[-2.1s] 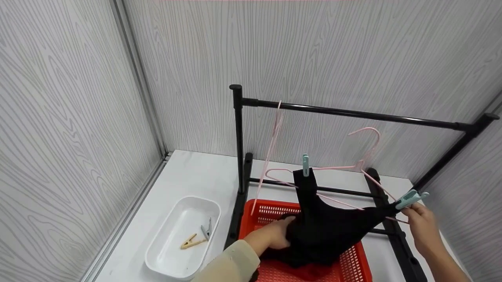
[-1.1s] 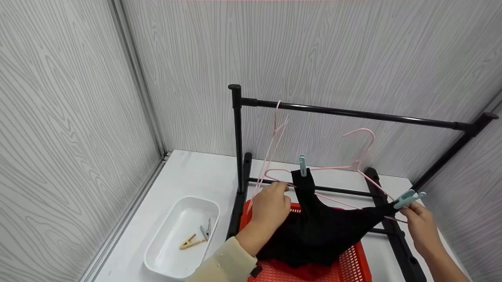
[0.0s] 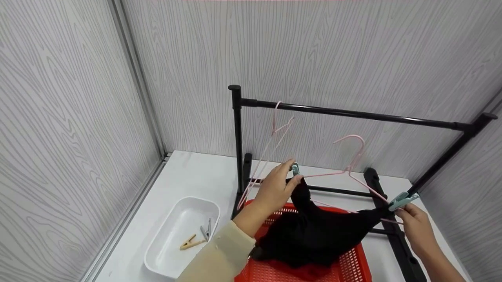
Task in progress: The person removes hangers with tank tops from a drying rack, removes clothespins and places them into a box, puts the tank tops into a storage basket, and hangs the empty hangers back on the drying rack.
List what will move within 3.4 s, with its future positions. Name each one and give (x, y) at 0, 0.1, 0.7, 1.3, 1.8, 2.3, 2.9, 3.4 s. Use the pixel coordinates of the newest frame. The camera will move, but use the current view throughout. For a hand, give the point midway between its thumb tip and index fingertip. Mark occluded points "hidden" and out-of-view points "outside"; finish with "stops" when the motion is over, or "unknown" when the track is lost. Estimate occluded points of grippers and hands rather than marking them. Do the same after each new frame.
teal clothespin: (295, 169) (295, 170) (294, 172) (289, 169) (282, 165) (264, 163) (223, 167) (207, 186)
left hand: (295, 163) (294, 164) (294, 167) (287, 163) (283, 160) (263, 158) (223, 163) (209, 182)

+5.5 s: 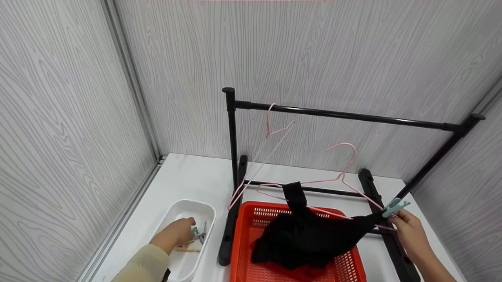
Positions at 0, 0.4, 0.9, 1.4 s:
left hand: (192, 225) (195, 212) (211, 190) (223, 176)

